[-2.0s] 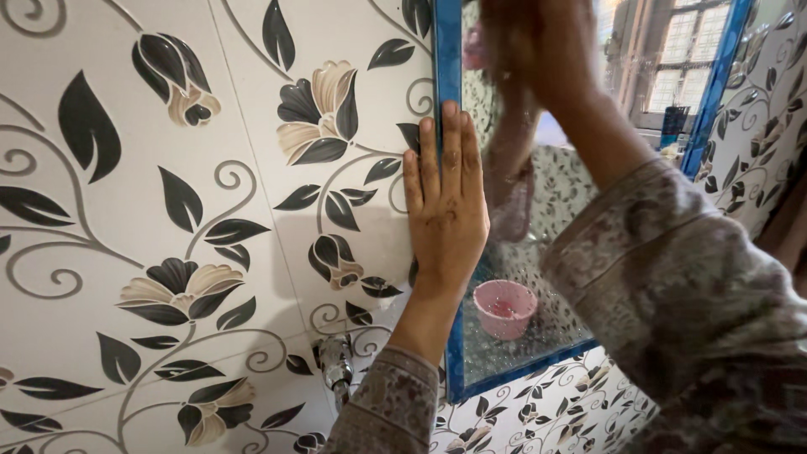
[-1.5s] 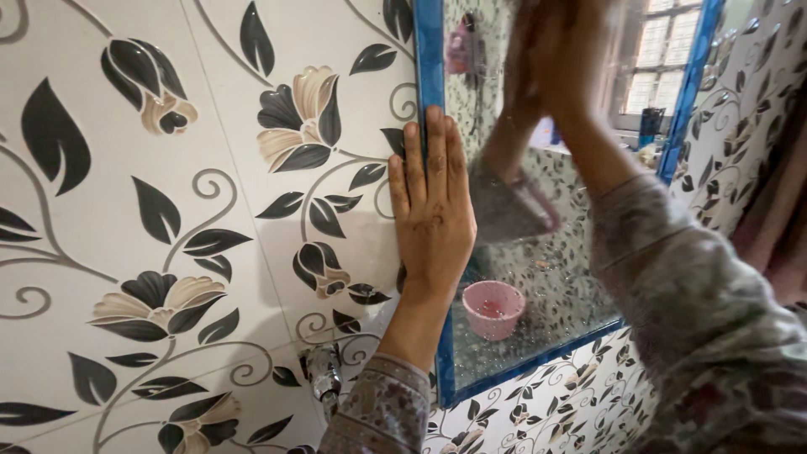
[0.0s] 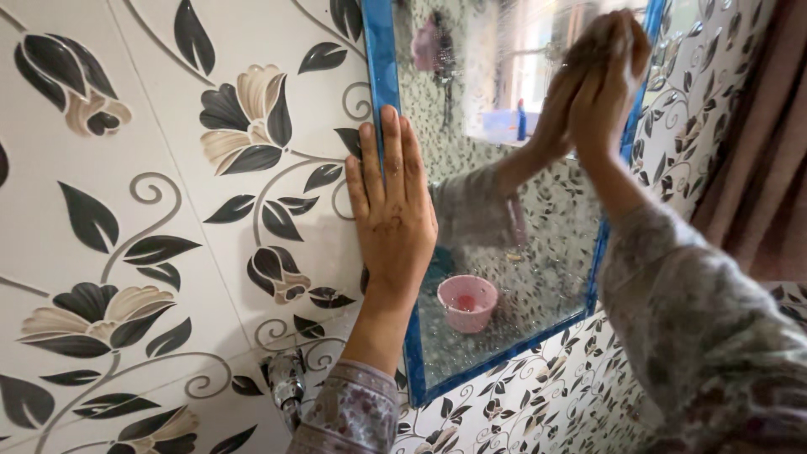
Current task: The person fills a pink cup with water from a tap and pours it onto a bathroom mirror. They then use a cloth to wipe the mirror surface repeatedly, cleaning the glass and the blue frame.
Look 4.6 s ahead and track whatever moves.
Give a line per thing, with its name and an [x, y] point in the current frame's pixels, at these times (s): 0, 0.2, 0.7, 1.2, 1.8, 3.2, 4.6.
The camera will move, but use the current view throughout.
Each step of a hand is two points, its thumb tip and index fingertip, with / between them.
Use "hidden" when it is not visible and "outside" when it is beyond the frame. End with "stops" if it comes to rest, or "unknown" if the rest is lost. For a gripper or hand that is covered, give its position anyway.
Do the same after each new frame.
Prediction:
crumpled grey-beige cloth: [603, 43] [606, 35] [614, 14] [539, 73] [461, 145] [487, 171] [547, 97]
left hand: [411, 174]/[400, 120] [414, 176]/[405, 123] [418, 180]/[410, 123] [416, 176]/[411, 120] [413, 178]/[411, 122] [432, 173]/[411, 118] [423, 183]/[408, 121]
right hand: [611, 52]/[620, 14] [637, 3]/outside [616, 2]/outside [538, 104]/[536, 61] [460, 169]/[445, 135] [479, 203]/[475, 168] [548, 122]/[554, 80]

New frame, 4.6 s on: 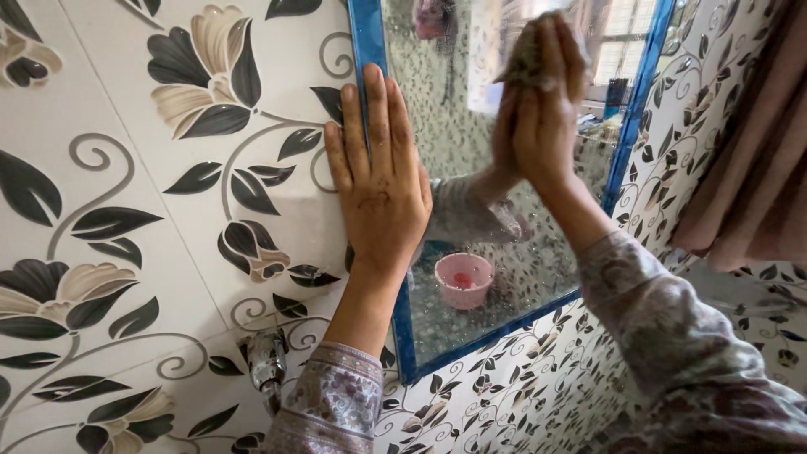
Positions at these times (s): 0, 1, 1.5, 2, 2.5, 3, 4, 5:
crumpled grey-beige cloth: [536, 57] [584, 40] [580, 14] outside [574, 4] [623, 18] [541, 146] [477, 215]
left hand: [405, 150]/[386, 82] [398, 145]/[378, 79] [402, 145]/[380, 79] [405, 144]/[384, 77] [403, 144]/[381, 76] [401, 145]/[379, 78] [397, 154]/[379, 88] [395, 236]/[376, 190]
right hand: [537, 85]/[543, 38] [588, 68]/[595, 23] [590, 40]/outside [597, 18]/outside [590, 23]/outside [621, 29]/outside [543, 165]/[541, 126] [482, 235]/[480, 193]

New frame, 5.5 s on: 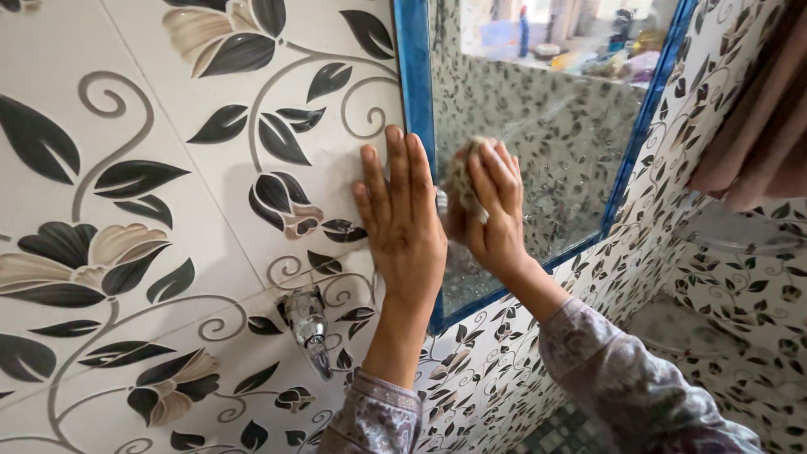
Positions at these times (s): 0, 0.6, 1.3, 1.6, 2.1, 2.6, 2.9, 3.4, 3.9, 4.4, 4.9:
crumpled grey-beige cloth: [474, 173] [472, 208] [510, 182] [500, 199] [505, 203] [499, 203] [578, 125] [593, 121] [598, 104] [583, 127] [497, 176]
right hand: [472, 203]/[470, 164] [475, 231]/[481, 197] [508, 207]/[521, 171] [505, 218]/[515, 180] [510, 218]/[521, 186] [506, 219]/[514, 187] [576, 140]/[590, 107] [593, 130]/[609, 98] [593, 117]/[603, 85] [584, 133]/[594, 98] [511, 188]/[515, 155]

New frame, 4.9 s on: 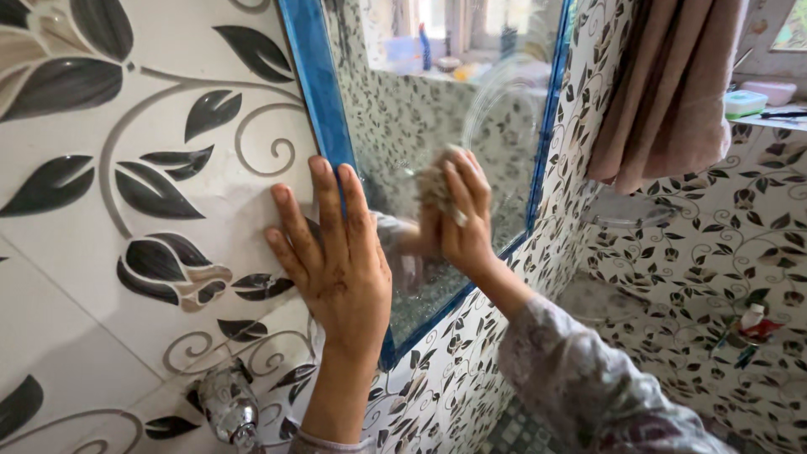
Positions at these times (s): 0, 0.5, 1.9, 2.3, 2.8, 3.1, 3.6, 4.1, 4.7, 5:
crumpled grey-beige cloth: [440, 184] [421, 230] [407, 330] [410, 324] [509, 235] [458, 286] [504, 221] [423, 294] [400, 334] [460, 273]
left hand: [366, 212]/[342, 169] [362, 213]/[343, 165] [353, 221]/[338, 169] [389, 304]/[366, 267] [380, 321]/[357, 295] [381, 318]/[356, 294] [381, 321]/[354, 296] [379, 317]/[352, 294] stops
right hand: [456, 194]/[456, 161] [414, 244]/[436, 214] [401, 334]/[397, 308] [409, 360]/[407, 334] [510, 242]/[511, 230] [458, 294]/[462, 284] [503, 226]/[507, 218] [436, 307]/[431, 296] [407, 352]/[404, 338] [465, 287]/[462, 275]

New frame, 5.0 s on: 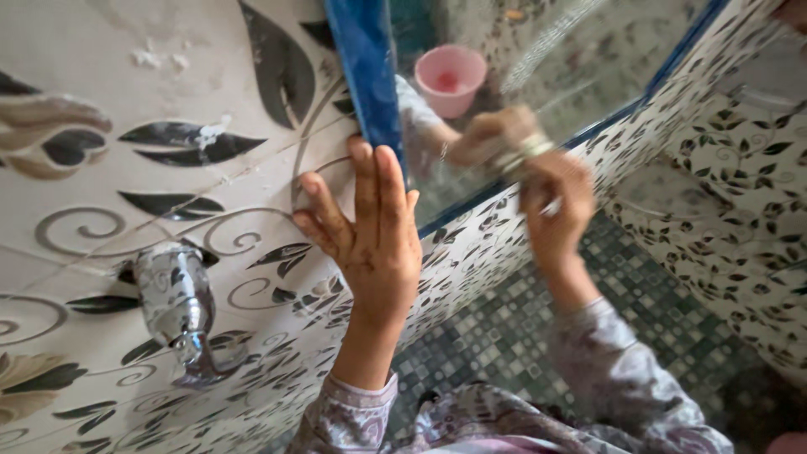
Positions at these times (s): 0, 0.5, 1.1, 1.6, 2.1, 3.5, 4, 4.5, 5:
crumpled grey-beige cloth: [530, 159] [677, 33] outside outside outside hidden hidden hidden hidden
left hand: [415, 192]/[385, 154] [414, 200]/[382, 160] [416, 193]/[387, 153] [413, 194]/[389, 148] [444, 133]/[428, 62] unknown
right hand: [529, 178]/[532, 162] [670, 71]/[707, 18] outside outside outside unknown

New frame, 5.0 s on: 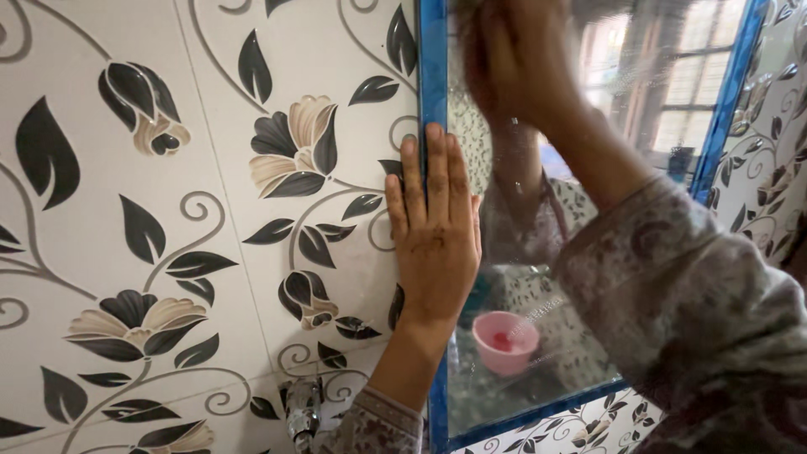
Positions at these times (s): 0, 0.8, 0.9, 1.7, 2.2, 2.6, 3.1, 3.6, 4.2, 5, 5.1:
crumpled grey-beige cloth: hidden [427, 31] [439, 13] [574, 91] [570, 103] [548, 83] [499, 127] [474, 82] [562, 178] [620, 124] [560, 183]
left hand: [474, 193]/[448, 138] [476, 192]/[449, 137] [475, 194]/[449, 139] [476, 194]/[451, 137] [473, 190]/[453, 135] [446, 202]/[446, 139] [439, 199]/[447, 139] [442, 189]/[448, 134] [467, 182]/[447, 130] stops
right hand: [500, 25]/[493, 7] [463, 50]/[435, 27] [470, 26]/[457, 15] [547, 116]/[534, 105] [564, 121]/[559, 80] [544, 129]/[548, 71] [515, 146]/[497, 99] [496, 99]/[492, 54] [564, 197]/[571, 151] [610, 143]/[613, 114] [572, 191]/[574, 162]

